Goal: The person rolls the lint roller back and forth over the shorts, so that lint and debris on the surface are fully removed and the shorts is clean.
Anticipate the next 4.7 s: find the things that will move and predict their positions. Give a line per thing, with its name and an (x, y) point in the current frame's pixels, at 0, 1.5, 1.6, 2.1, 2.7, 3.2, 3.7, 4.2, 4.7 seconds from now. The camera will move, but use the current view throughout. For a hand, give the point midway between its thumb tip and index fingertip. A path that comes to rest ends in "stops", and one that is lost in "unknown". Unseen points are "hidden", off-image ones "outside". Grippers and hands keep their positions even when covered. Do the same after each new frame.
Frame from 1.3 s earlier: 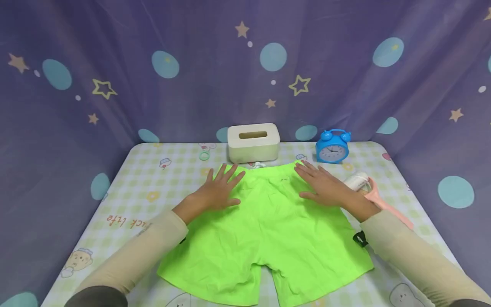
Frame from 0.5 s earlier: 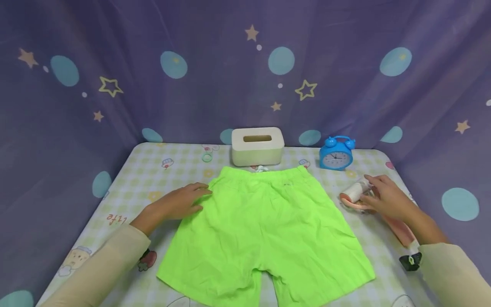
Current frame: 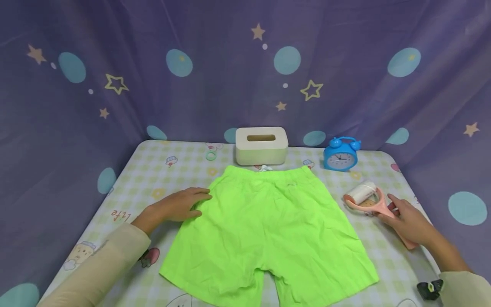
pink-handled lint roller: (364, 194) (330, 177) (317, 176) (272, 175) (241, 177) (227, 180) (227, 181) (237, 181) (251, 182)
right hand: (376, 204) (343, 180) (330, 177) (283, 174) (250, 174) (236, 175) (235, 175) (245, 176) (260, 176)

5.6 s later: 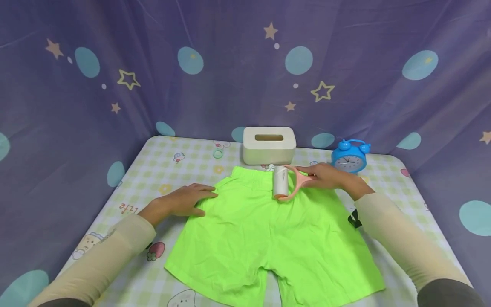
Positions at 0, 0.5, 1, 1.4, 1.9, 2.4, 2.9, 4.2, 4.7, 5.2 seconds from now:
pink-handled lint roller: (283, 182) (298, 184) (310, 184) (319, 186) (335, 190) (340, 191) (334, 192) (317, 194) (306, 195) (305, 195)
right hand: (293, 177) (307, 177) (321, 179) (330, 182) (346, 185) (350, 184) (343, 185) (322, 185) (312, 186) (311, 186)

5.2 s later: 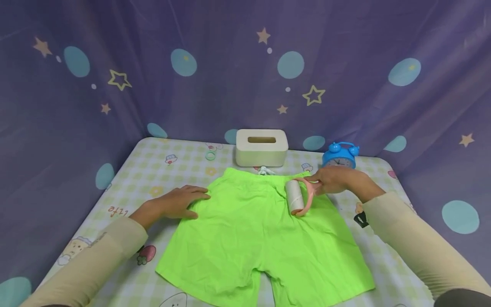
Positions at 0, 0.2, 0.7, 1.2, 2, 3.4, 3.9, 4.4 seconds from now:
pink-handled lint roller: (297, 196) (297, 196) (294, 197) (291, 195) (285, 197) (237, 198) (230, 198) (224, 198)
right hand: (303, 187) (303, 188) (300, 188) (296, 186) (292, 189) (247, 192) (239, 191) (232, 191)

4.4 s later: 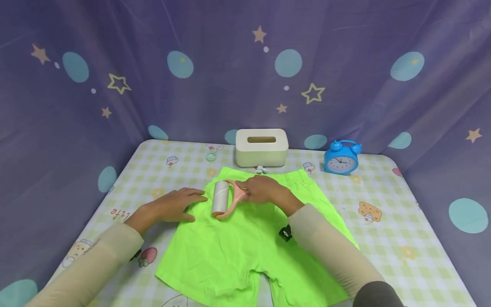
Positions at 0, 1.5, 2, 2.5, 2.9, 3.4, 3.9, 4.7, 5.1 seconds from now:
pink-handled lint roller: (223, 199) (210, 198) (207, 198) (212, 202) (226, 204) (243, 206) (266, 209) (296, 212) (314, 215)
right hand: (232, 192) (217, 191) (215, 195) (221, 199) (235, 200) (253, 201) (277, 204) (308, 208) (326, 212)

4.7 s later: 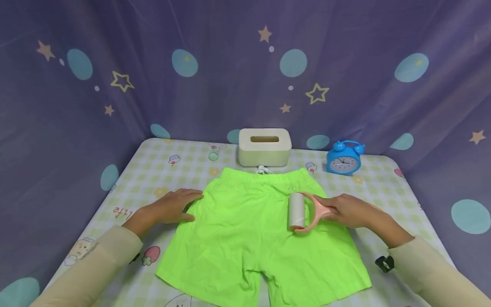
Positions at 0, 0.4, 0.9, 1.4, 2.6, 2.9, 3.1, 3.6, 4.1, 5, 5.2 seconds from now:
pink-handled lint roller: (300, 211) (318, 215) (335, 221) (350, 226) (339, 228) (328, 228) (320, 229) (306, 229) (279, 230) (227, 235) (217, 237)
right hand: (312, 208) (330, 212) (350, 219) (361, 220) (351, 222) (338, 221) (331, 221) (317, 222) (290, 222) (238, 226) (228, 228)

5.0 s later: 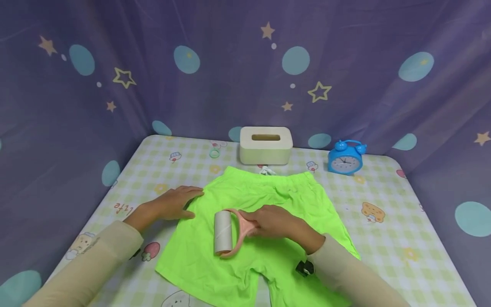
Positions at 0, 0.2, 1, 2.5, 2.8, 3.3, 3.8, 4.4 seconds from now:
pink-handled lint roller: (226, 233) (216, 234) (186, 240) (193, 245) (210, 247) (237, 250) (270, 252) (309, 256)
right hand: (237, 225) (227, 226) (198, 232) (206, 242) (223, 243) (250, 245) (283, 246) (323, 251)

